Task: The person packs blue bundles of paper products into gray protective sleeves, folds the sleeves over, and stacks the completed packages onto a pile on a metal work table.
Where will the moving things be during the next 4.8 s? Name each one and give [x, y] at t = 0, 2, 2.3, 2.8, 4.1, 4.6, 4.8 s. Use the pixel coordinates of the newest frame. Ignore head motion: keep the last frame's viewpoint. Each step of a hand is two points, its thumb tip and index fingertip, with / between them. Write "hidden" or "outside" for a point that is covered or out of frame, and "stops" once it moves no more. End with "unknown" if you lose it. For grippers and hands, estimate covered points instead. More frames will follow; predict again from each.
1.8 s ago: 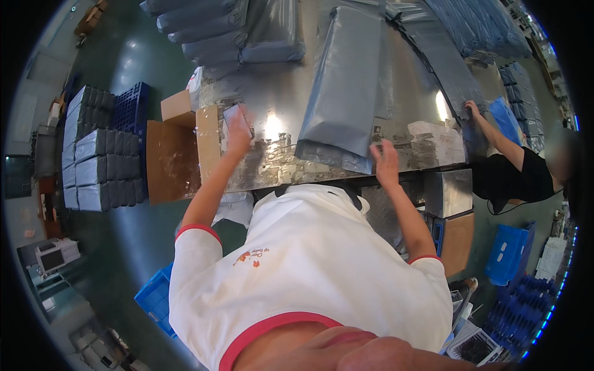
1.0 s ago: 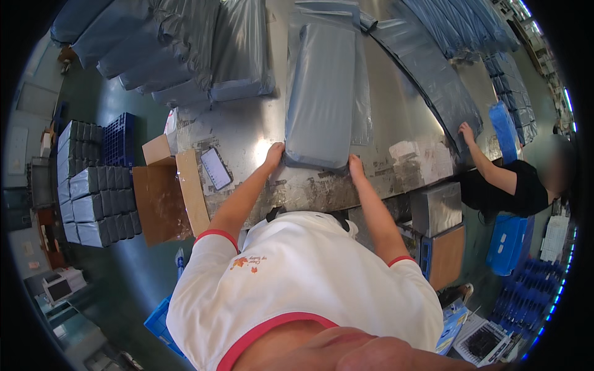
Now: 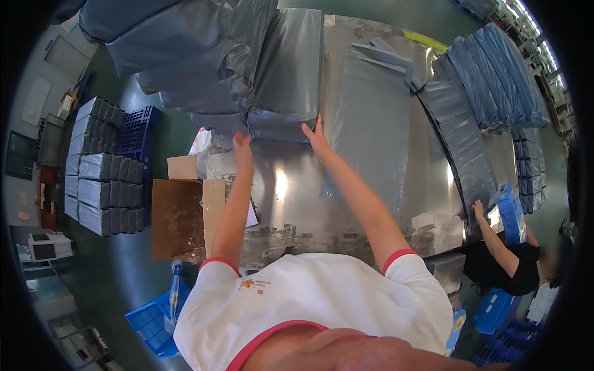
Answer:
gray wrapped package: [288, 76] [285, 108] stops
blue Manhua paper bundle: hidden [376, 204] [372, 210] [359, 238] [351, 257] [351, 249] [351, 249]
gray plastic sleeve: [371, 130] [371, 130] [371, 130] [371, 130] [369, 139] [369, 131] [367, 142]
left hand: [247, 136]/[246, 133] [319, 242]/[321, 239] [337, 236]/[341, 238] [332, 242]/[333, 241] [335, 167]/[334, 163] [326, 174]/[325, 171] [318, 206]/[316, 206]
right hand: [308, 125]/[320, 117] [415, 192]/[413, 196] [413, 228]/[399, 230] [378, 258]/[369, 254] [396, 179]/[396, 176] [386, 198]/[387, 198] [379, 228]/[382, 227]

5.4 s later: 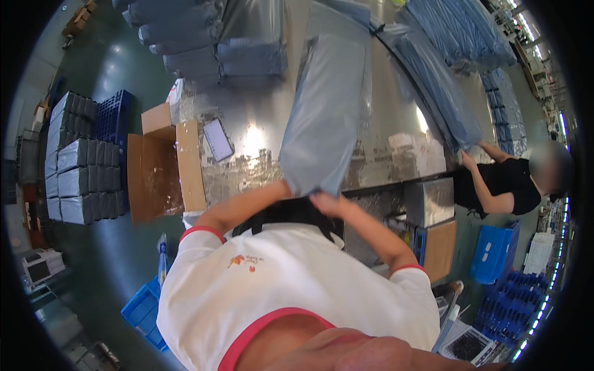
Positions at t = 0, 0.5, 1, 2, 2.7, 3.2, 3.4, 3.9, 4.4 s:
left hand: [314, 186]/[319, 179] [262, 181]/[266, 185] [158, 178]/[139, 172] [158, 197]/[155, 197] [200, 169]/[203, 170] stops
right hand: [314, 200]/[315, 198] [322, 193]/[318, 194] [323, 198]/[320, 195] [356, 182]/[355, 169] [355, 189]/[356, 186] [355, 192]/[358, 187] [357, 196]/[361, 188] [357, 196]/[360, 189] [354, 186]/[356, 181]

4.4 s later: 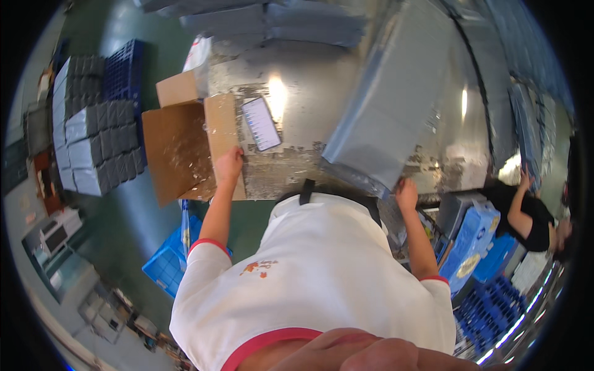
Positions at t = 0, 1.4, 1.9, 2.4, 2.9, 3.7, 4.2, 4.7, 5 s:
gray plastic sleeve: [394, 97] [397, 72] [406, 5] outside stops
left hand: [237, 155]/[239, 152] [357, 99]/[356, 101] [361, 52]/[340, 29] [299, 98]/[293, 86] outside [269, 255]/[278, 210] [266, 118]/[246, 105] [252, 130]/[239, 121] [262, 141]/[245, 131]
right hand: [401, 188]/[404, 183] [410, 134]/[400, 127] [438, 92]/[423, 78] [360, 93]/[357, 82] [383, 169]/[383, 164] [378, 163]/[380, 156] [381, 163]/[382, 160] stops

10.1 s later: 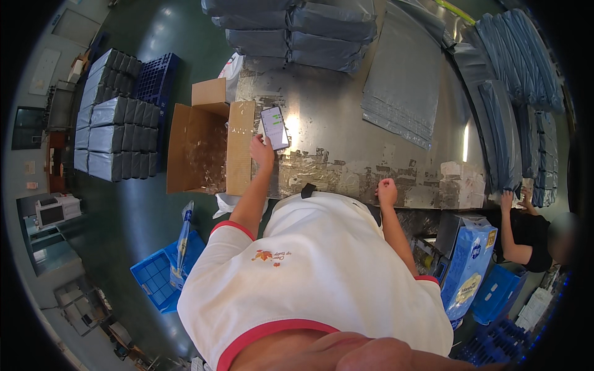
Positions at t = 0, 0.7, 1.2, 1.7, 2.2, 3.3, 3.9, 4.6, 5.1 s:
left hand: [268, 137]/[260, 136] [270, 136]/[260, 133] [273, 133]/[261, 129] [273, 134]/[262, 130] [274, 134]/[262, 130] [274, 134]/[261, 129] [273, 124]/[260, 112] [284, 126]/[261, 116] [278, 125]/[258, 115]
right hand: [382, 182]/[382, 183] [381, 182]/[382, 183] [381, 182]/[382, 183] [381, 182]/[382, 183] [382, 181]/[381, 183] [381, 180]/[381, 183] [382, 181]/[381, 183] [381, 181]/[381, 183] [420, 194]/[425, 189]

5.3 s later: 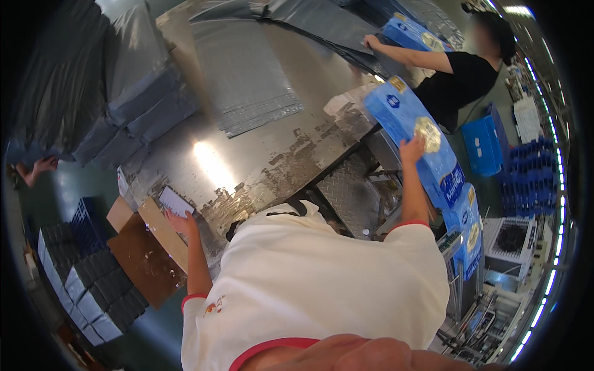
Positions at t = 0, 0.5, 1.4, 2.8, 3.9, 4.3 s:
blue Manhua paper bundle: [420, 139] [411, 109] [348, 97] [264, 150] [267, 167] [267, 167]
gray plastic sleeve: [243, 74] [243, 74] [243, 74] [230, 55] [241, 84] [253, 124]
left hand: [185, 210]/[168, 209] [212, 209]/[202, 200] [281, 128]/[290, 131] [217, 104]/[216, 99] [232, 171]/[231, 174] [256, 232]/[253, 232]
right hand: [404, 139]/[415, 132] [410, 140]/[427, 145] [346, 127]/[333, 128] [272, 82]/[273, 83] [298, 151]/[300, 150] [313, 210]/[314, 203]

